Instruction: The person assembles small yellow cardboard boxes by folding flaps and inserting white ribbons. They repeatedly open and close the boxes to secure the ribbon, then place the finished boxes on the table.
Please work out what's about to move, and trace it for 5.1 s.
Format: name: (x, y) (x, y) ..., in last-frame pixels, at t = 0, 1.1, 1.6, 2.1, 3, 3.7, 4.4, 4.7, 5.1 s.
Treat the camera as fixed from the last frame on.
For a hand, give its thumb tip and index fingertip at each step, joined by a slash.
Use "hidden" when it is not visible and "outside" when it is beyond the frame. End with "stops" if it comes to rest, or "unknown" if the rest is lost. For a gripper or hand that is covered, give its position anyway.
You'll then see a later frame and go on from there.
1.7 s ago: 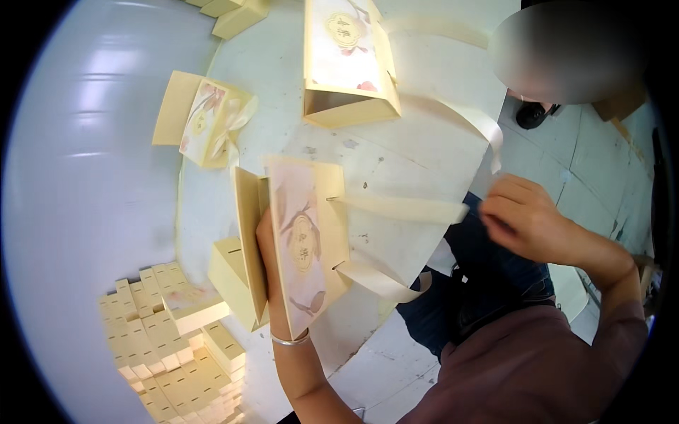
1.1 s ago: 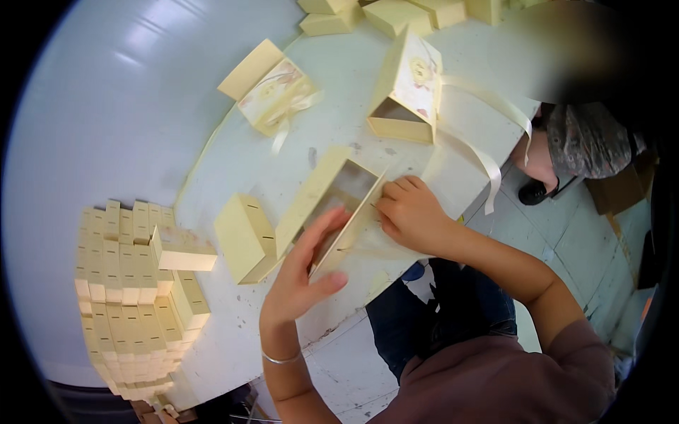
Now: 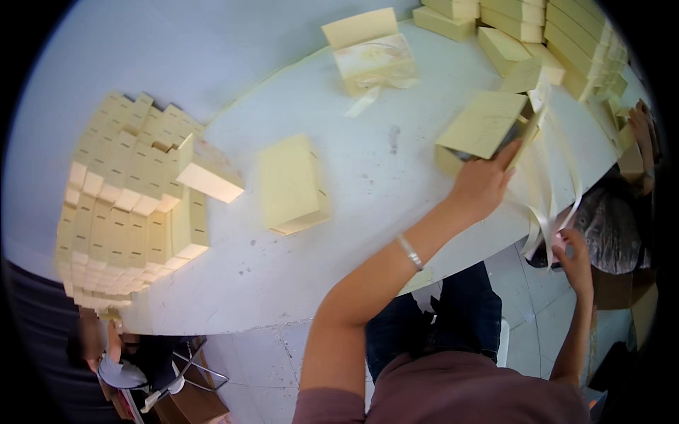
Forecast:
yellow cardboard gift box with floral flap: (293, 184) (358, 220) (349, 245) (347, 225) (407, 261) (395, 243) (367, 246) (405, 253) (391, 246)
white satin ribbon: (539, 196) (528, 179) stops
white satin ribbon: hidden hidden hidden hidden hidden hidden (363, 249) (394, 252) (368, 245)
left hand: (509, 173)/(511, 143) (321, 242)/(311, 230) (322, 230)/(295, 198) (344, 270)/(328, 238) (400, 307)/(350, 265) (363, 255)/(343, 211) (322, 292)/(329, 275) (355, 287)/(353, 264) (320, 217)/(312, 220)
right hand: (558, 246)/(562, 238) (416, 258)/(387, 219) (396, 286)/(372, 241) (393, 275)/(351, 233) (418, 219)/(416, 192) (405, 200)/(411, 203) (426, 223)/(414, 185) (429, 263)/(427, 254) (363, 243)/(372, 247)

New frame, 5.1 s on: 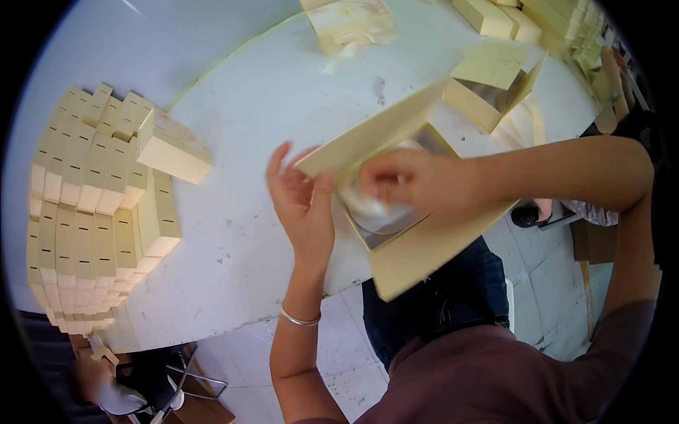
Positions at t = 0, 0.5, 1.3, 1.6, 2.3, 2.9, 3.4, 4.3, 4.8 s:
yellow cardboard gift box with floral flap: (401, 193) (417, 175) (417, 175) (417, 175) (407, 185) (380, 200) (394, 184) (391, 199) (412, 201)
white satin ribbon: (371, 196) (381, 148) (460, 129) (398, 168) (388, 171) hidden hidden (351, 252) (393, 272)
left hand: (310, 169)/(300, 174) (387, 174)/(373, 153) (390, 161)/(389, 172) (385, 174)/(380, 180) (367, 161)/(392, 170) (352, 206)/(348, 185) (370, 192)/(367, 162) (374, 253)/(350, 255) (397, 297)/(391, 299)
right hand: (367, 191)/(378, 197) (386, 136)/(381, 145) (438, 149)/(431, 111) (450, 228)/(408, 201) (409, 172)/(377, 160) (375, 216)/(366, 219) (370, 220)/(365, 220) (417, 244)/(411, 239) (387, 228)/(385, 223)

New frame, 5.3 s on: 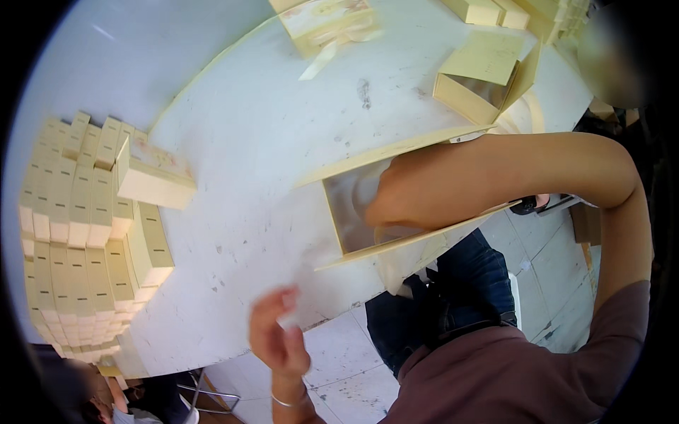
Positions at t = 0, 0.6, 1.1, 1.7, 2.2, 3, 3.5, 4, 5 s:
yellow cardboard gift box with floral flap: (398, 201) (400, 243) (389, 250) (391, 233) (384, 234) (379, 227) (369, 227) (345, 220) (381, 253)
white satin ribbon: (371, 207) (411, 231) (407, 240) (386, 217) (416, 206) (402, 211) (396, 211) (367, 208) hidden
left hand: (292, 323)/(289, 302) (395, 272)/(398, 259) (415, 267)/(409, 263) (405, 241)/(389, 181) (409, 240)/(394, 211) (404, 224)/(403, 220) (370, 233)/(362, 207) (366, 212)/(372, 206) (407, 229)/(408, 220)
right hand: (414, 216)/(412, 210) (452, 208)/(444, 195) (427, 230)/(398, 225) (447, 198)/(445, 201) (443, 205)/(427, 217) (434, 198)/(436, 185) (418, 194)/(425, 188) (454, 201)/(417, 167) (468, 241)/(466, 232)

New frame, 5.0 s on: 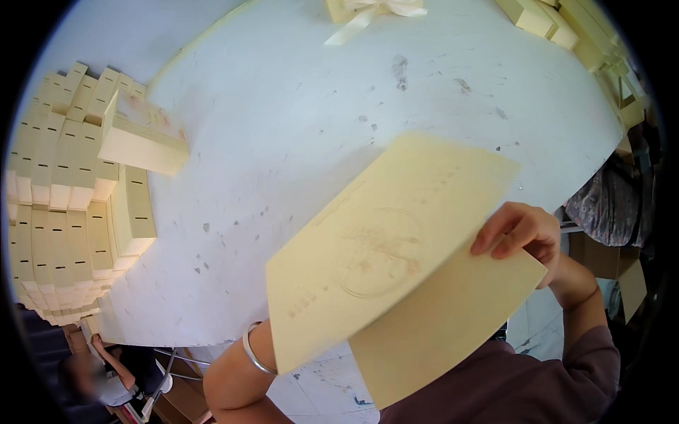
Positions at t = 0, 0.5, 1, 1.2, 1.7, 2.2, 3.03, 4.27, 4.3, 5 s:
yellow cardboard gift box with floral flap: (398, 265) (407, 276) (325, 232) (314, 237) (292, 238) (283, 229) (285, 229) (286, 215) (290, 211) (522, 97)
white satin ribbon: hidden hidden (351, 301) (339, 301) (336, 303) (326, 298) (324, 297) (408, 238) (411, 233) (488, 203)
left hand: (434, 243)/(437, 233) (424, 242)/(423, 230) (407, 217)/(408, 208) (300, 235)/(309, 210) (345, 236)/(306, 199) (282, 229)/(283, 194) (277, 235)/(278, 201) (332, 195)/(348, 196) (336, 186)/(352, 192) unknown
right hand: (498, 272)/(498, 260) (500, 280)/(498, 270) (448, 209)/(448, 175) (433, 246)/(433, 235) (415, 246)/(407, 219) (411, 239)/(403, 217) (415, 231)/(414, 231) (510, 282)/(518, 269) (517, 286)/(525, 270) (609, 138)/(619, 119)

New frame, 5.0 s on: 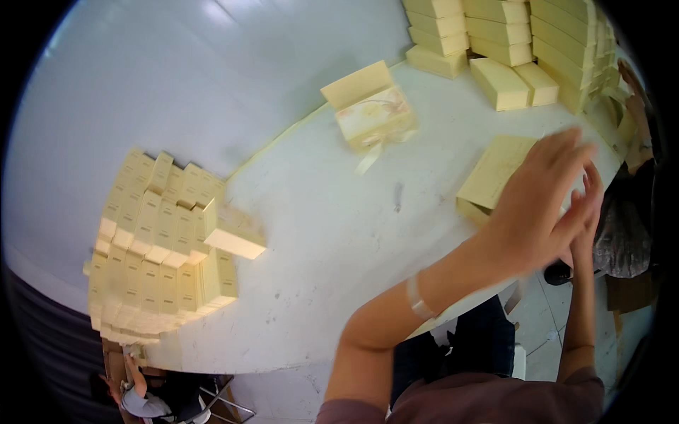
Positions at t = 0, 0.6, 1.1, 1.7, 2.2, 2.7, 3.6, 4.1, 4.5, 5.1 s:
yellow cardboard gift box with floral flap: (496, 180) (496, 180) (496, 180) (525, 163) (545, 160) stops
yellow cardboard gift box with floral flap: (499, 84) (457, 82) (417, 144) (371, 235) (393, 254) (387, 263) (394, 256) (399, 266) (405, 283) (383, 288)
white satin ribbon: (497, 262) (561, 207) stops
white satin ribbon: hidden hidden hidden hidden hidden hidden hidden (401, 261) (410, 280) (384, 290)
left hand: (583, 196)/(581, 151) (303, 267)/(298, 258) (423, 185)/(397, 161) (383, 275)/(351, 235) (394, 309)/(358, 252) (370, 292)/(362, 277) (365, 275)/(333, 235) (368, 282)/(361, 270) (362, 277)/(363, 283) (343, 239)/(343, 243)
right hand: (573, 192)/(585, 164) (472, 104)/(469, 82) (454, 177)/(427, 141) (506, 194)/(490, 173) (432, 236)/(447, 228) (408, 209)/(415, 210) (429, 235)/(420, 229) (448, 273)/(448, 230) (444, 282)/(431, 268) (402, 289)/(388, 287)

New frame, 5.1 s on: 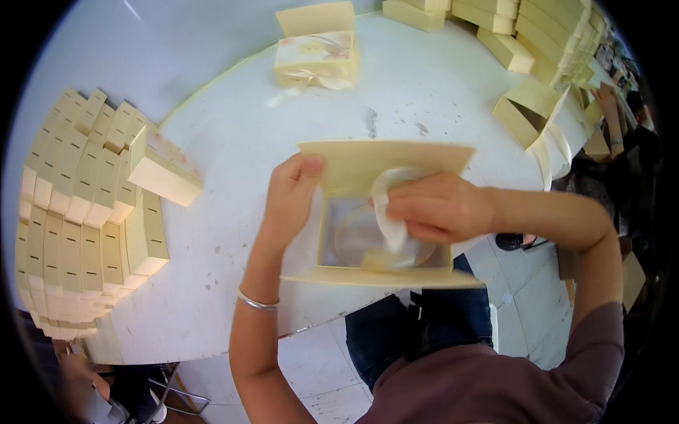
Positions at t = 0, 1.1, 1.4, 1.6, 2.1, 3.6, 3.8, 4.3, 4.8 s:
yellow cardboard gift box with floral flap: (384, 217) (413, 219) (413, 219) (405, 223) (423, 194) (420, 248) (408, 264) (420, 256) (414, 246)
white satin ribbon: (388, 217) (372, 220) (390, 228) (383, 239) hidden hidden hidden hidden (387, 251)
left hand: (323, 153)/(315, 165) (373, 235)/(366, 223) (342, 225)/(322, 191) (378, 277)/(371, 255) (362, 241)/(358, 230) (364, 304)/(369, 286) (342, 326)/(339, 304) (349, 313)/(346, 286) (367, 277)/(358, 274)
right hand: (407, 219)/(390, 216) (371, 202)/(381, 206) (391, 234)/(392, 238) (399, 246)/(398, 250) (402, 212)/(400, 214) (398, 246)/(395, 245) (387, 264)/(384, 263) (386, 274)/(384, 272) (390, 259)/(388, 259)

